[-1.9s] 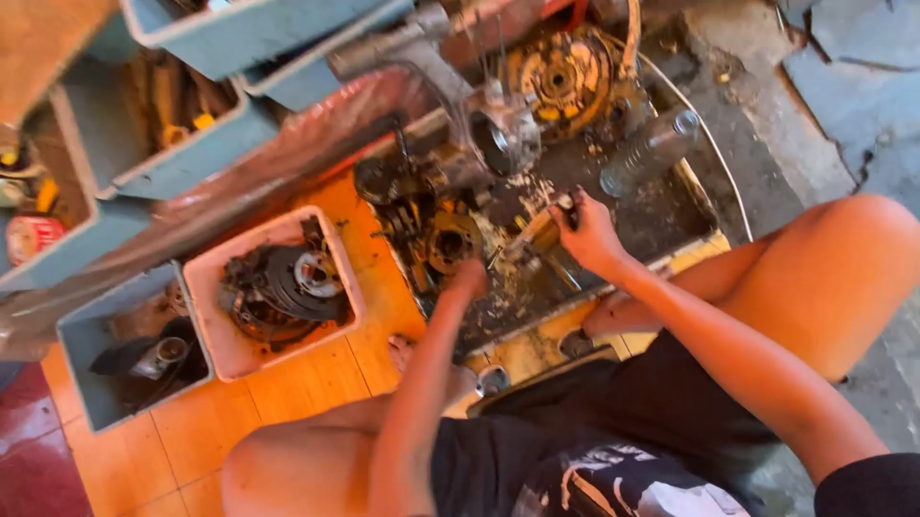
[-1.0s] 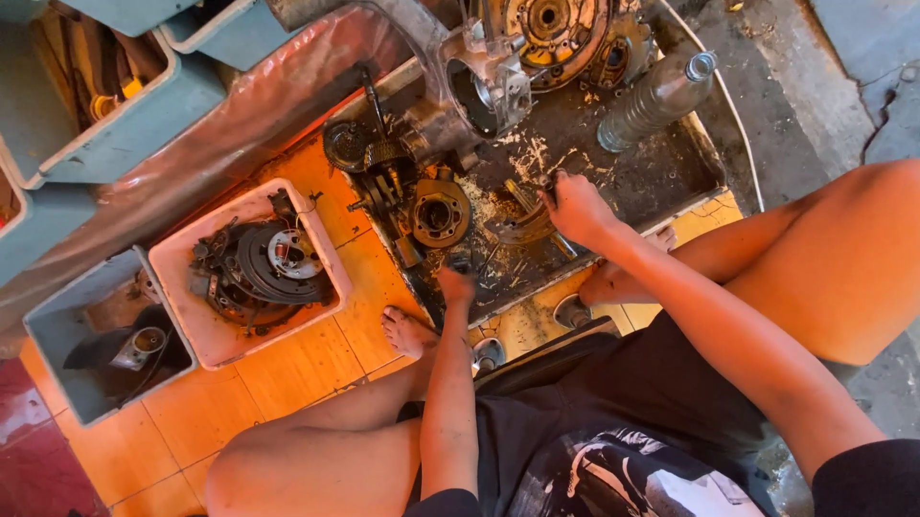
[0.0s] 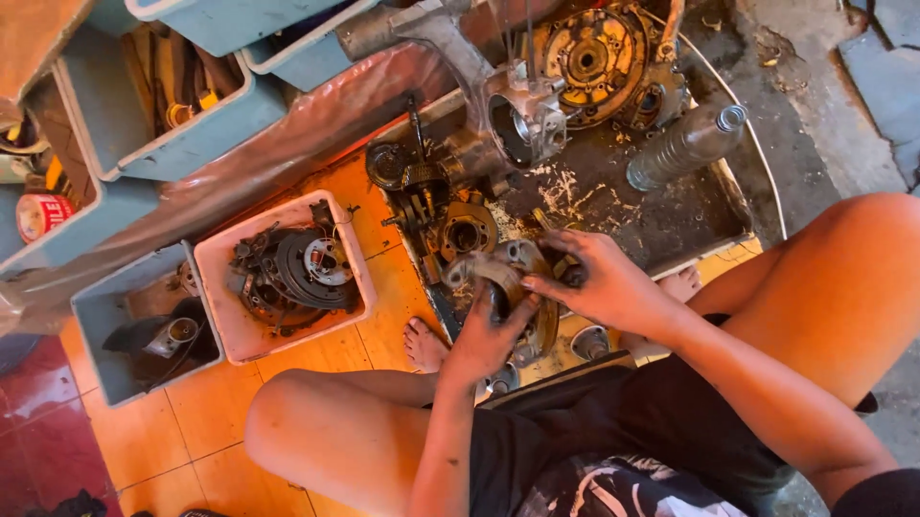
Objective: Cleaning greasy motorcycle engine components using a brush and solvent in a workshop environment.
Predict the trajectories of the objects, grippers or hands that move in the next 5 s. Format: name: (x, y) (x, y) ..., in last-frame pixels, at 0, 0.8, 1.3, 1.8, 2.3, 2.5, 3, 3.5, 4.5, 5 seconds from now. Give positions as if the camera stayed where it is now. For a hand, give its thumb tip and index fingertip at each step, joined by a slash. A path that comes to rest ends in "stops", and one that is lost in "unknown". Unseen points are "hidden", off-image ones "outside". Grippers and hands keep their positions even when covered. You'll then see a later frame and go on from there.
curved metal brake shoe: (538, 294) (561, 265) (554, 274) (545, 276) (541, 282) (533, 286) (550, 268) (560, 242) (555, 243) (516, 254)
curved metal brake shoe: (492, 276) (510, 260) (513, 279) (501, 285) (513, 279) (511, 267) (526, 246) (536, 222) (538, 243) (479, 251)
small coil spring: hidden (542, 290) (539, 308) (536, 309) hidden hidden hidden hidden hidden hidden
left hand: (541, 307)/(518, 265) (520, 250)/(521, 249) (495, 255)/(515, 266) (478, 278)/(484, 271) (502, 261)/(503, 240) (490, 269)/(484, 245) (513, 261)/(529, 263) (551, 270)/(564, 279) (538, 260)/(563, 264) (452, 254)/(489, 265)
right hand: (525, 280)/(536, 246) (566, 241)/(549, 204) (546, 243)/(542, 216) (553, 243)/(550, 229) (540, 233)/(543, 237) (531, 241)/(524, 235) (543, 237)/(534, 227) (565, 216)/(542, 213) (568, 202)/(553, 199) (577, 190)/(586, 186)

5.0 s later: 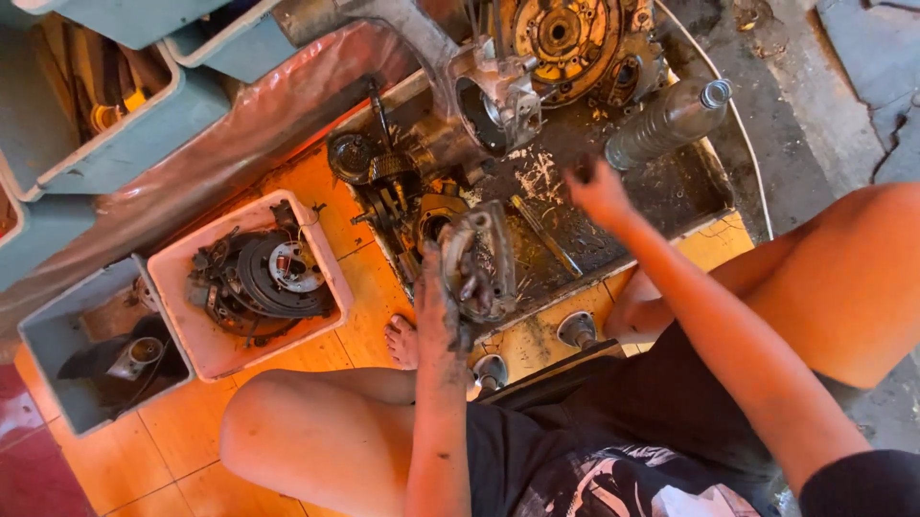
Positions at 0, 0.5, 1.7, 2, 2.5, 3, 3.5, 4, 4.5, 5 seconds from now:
curved metal brake shoe: (496, 258) (461, 250) (458, 243) (461, 251) (416, 254) (430, 267) (406, 256) (383, 253) (388, 251) (449, 248)
curved metal brake shoe: (456, 258) (414, 255) (433, 229) (442, 242) (405, 229) (389, 226) (373, 224) (379, 220) (373, 223) (382, 257)
yellow and black wire brush: (546, 237) (557, 224) (457, 280) (462, 244) (479, 253) (437, 282) (465, 276) (461, 287) (464, 280) (473, 235)
left hand: (427, 264)/(468, 272) (375, 262)/(422, 247) (393, 264)/(386, 244) (394, 271)/(388, 256) (421, 301)/(399, 266) (446, 269)/(428, 251) (403, 265)/(392, 240) (394, 260)/(369, 222) (401, 254)/(399, 232) (446, 261)/(451, 235)
right hand: (557, 176)/(566, 170) (558, 260)/(572, 228) (515, 302)/(493, 286) (523, 290)/(530, 272) (522, 276)/(491, 263) (509, 333)/(478, 300) (531, 328)/(492, 279) (530, 338)/(499, 299) (521, 336)/(481, 286) (517, 291)/(498, 274)

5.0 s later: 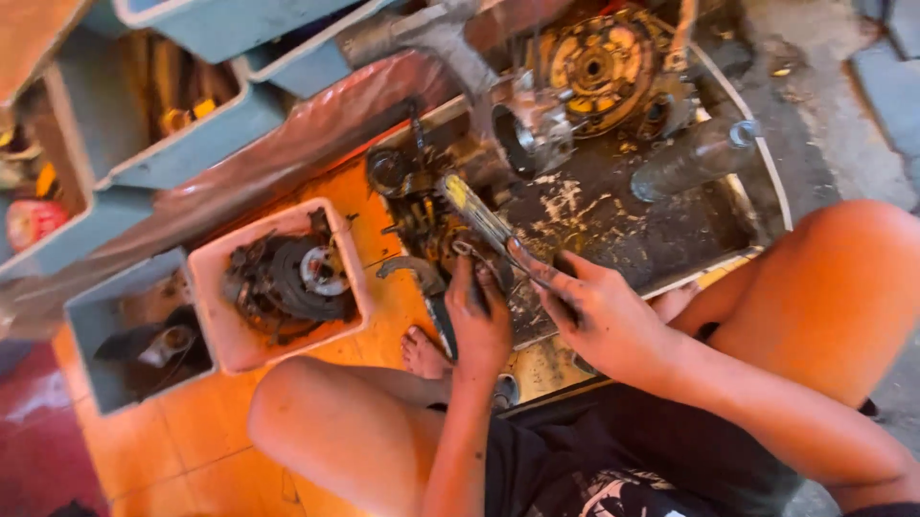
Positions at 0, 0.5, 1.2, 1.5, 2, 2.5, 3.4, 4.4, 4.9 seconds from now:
curved metal brake shoe: (477, 258) (448, 251) (325, 365) (324, 425) (288, 392) (322, 356) (406, 295) (460, 333) (473, 329)
curved metal brake shoe: (411, 269) (411, 269) (411, 269) (411, 269) (399, 266) (514, 276) (493, 251) stops
yellow and black wire brush: (506, 244) (504, 275) (420, 251) (402, 272) (393, 273) (522, 295) (543, 227) (500, 228) (545, 200)
left hand: (474, 270)/(480, 247) (438, 249)/(438, 229) (305, 290)/(347, 265) (257, 321)/(292, 292) (247, 350)/(275, 315) (302, 341)/(305, 317) (353, 286)/(389, 234) (365, 283)/(424, 330) (410, 324)/(444, 300)
right hand: (542, 301)/(524, 284) (542, 316)/(523, 298) (425, 277)/(442, 285) (415, 301)/(429, 297) (409, 295)/(418, 293) (552, 305)/(544, 281) (562, 261)/(550, 237) (510, 294)/(508, 284) (526, 311)/(524, 293)

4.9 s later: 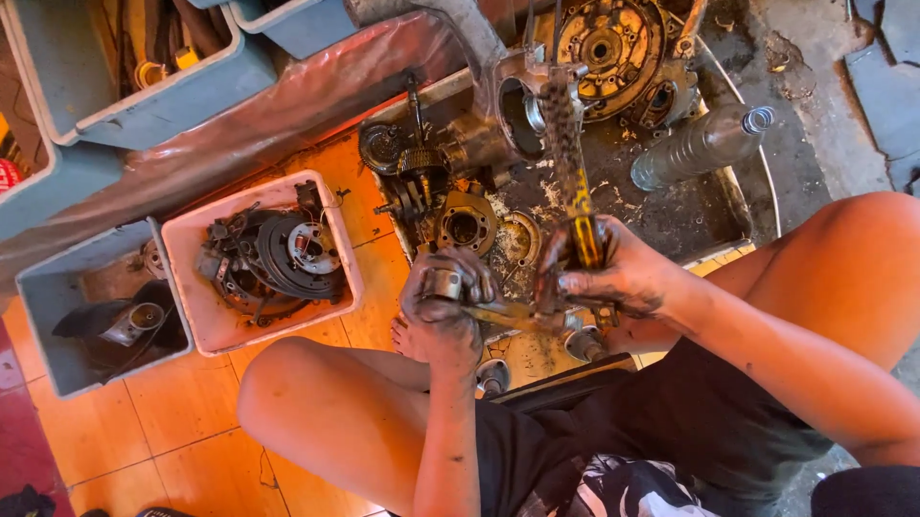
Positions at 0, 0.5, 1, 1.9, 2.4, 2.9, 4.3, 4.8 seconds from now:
curved metal brake shoe: (496, 312) (520, 335) (529, 334) (537, 332) (514, 334) (424, 301) (438, 291) (445, 289)
yellow and black wire brush: (574, 180) (580, 218) (566, 205) (552, 279) (535, 227) (567, 216) (476, 245) (476, 212)
left hand: (436, 302)/(468, 279) (433, 269)/(470, 283) (441, 261)/(473, 244) (501, 233)/(514, 237) (457, 229)/(496, 241) (331, 245)/(372, 261) (379, 302)/(430, 304) (373, 315)/(417, 317)
right hand: (549, 295)/(545, 277) (556, 317)/(557, 296) (554, 307)/(535, 299) (577, 314)/(600, 316) (559, 291)/(543, 264) (540, 250)/(563, 242) (505, 284)/(485, 266) (502, 280)/(499, 287)

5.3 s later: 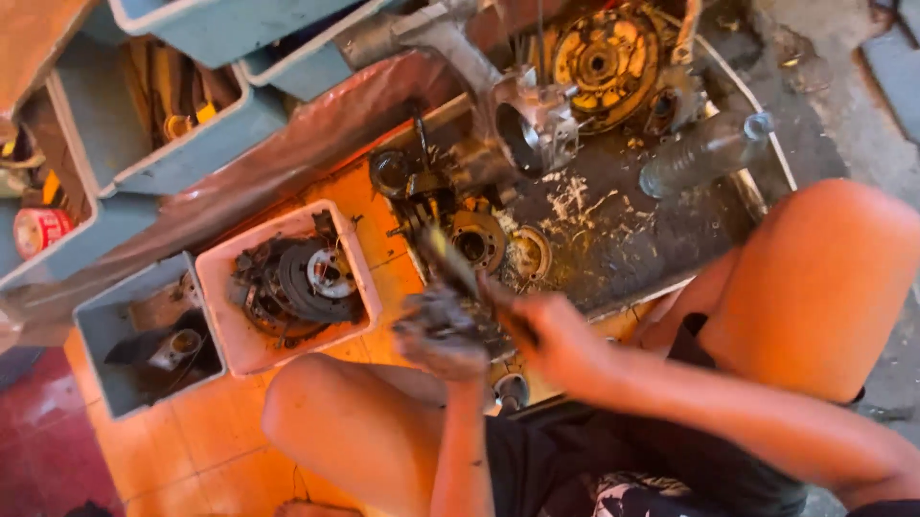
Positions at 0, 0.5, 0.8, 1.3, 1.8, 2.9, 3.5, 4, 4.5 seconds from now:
curved metal brake shoe: (438, 313) (427, 309) (423, 315) (428, 310) (434, 312) (512, 264) (517, 277) (510, 296) (511, 266)
yellow and black wire brush: (474, 284) (483, 306) (481, 298) (505, 270) (549, 260) (562, 274) (568, 247) (588, 282) (549, 303)
left hand: (397, 327)/(426, 319) (411, 328)/(426, 309) (371, 314)/(416, 330) (366, 297)/(422, 318) (353, 285)/(385, 292) (495, 308)/(484, 277) (561, 329)/(515, 294) (491, 362)/(480, 294) (488, 324)/(495, 294)
right hand: (499, 324)/(497, 337) (511, 342)/(509, 346) (508, 335)/(494, 307) (532, 313)/(527, 305) (572, 277)/(559, 267) (591, 279)/(571, 247) (585, 285)/(569, 258) (606, 302)/(573, 261) (602, 331)/(595, 313)

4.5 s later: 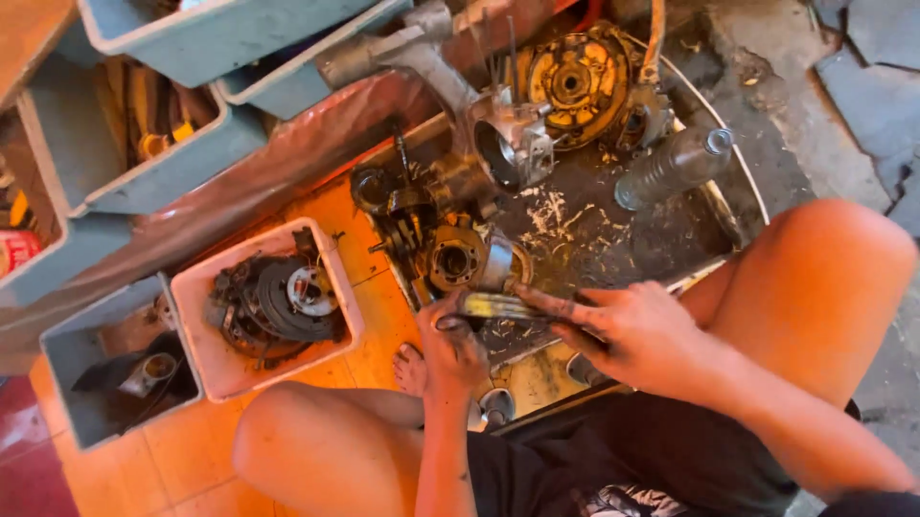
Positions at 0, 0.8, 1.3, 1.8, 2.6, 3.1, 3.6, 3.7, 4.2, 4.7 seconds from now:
curved metal brake shoe: (492, 276) (499, 284) (495, 290) (510, 305) (488, 295) (525, 329) (512, 327) (505, 340) (497, 327) (500, 326)
yellow and black wire brush: (529, 312) (509, 306) (518, 291) (542, 256) (554, 270) (582, 256) (581, 275) (577, 304) (571, 274) (570, 276)
left hand: (470, 334)/(477, 304) (477, 314)/(478, 317) (482, 317)/(473, 340) (470, 325)/(495, 340) (456, 315)/(482, 333) (478, 344)/(504, 322) (461, 347)/(486, 328) (461, 344)/(486, 320) (464, 334)/(460, 326) (452, 335)/(468, 336)
right hand: (582, 338)/(574, 320) (532, 323)/(555, 326) (527, 306)/(563, 315) (551, 282)/(543, 276) (570, 274)/(584, 260) (582, 251)/(611, 262) (578, 270)/(621, 274) (573, 281)/(620, 279) (570, 279)/(589, 260) (572, 277)/(596, 265)

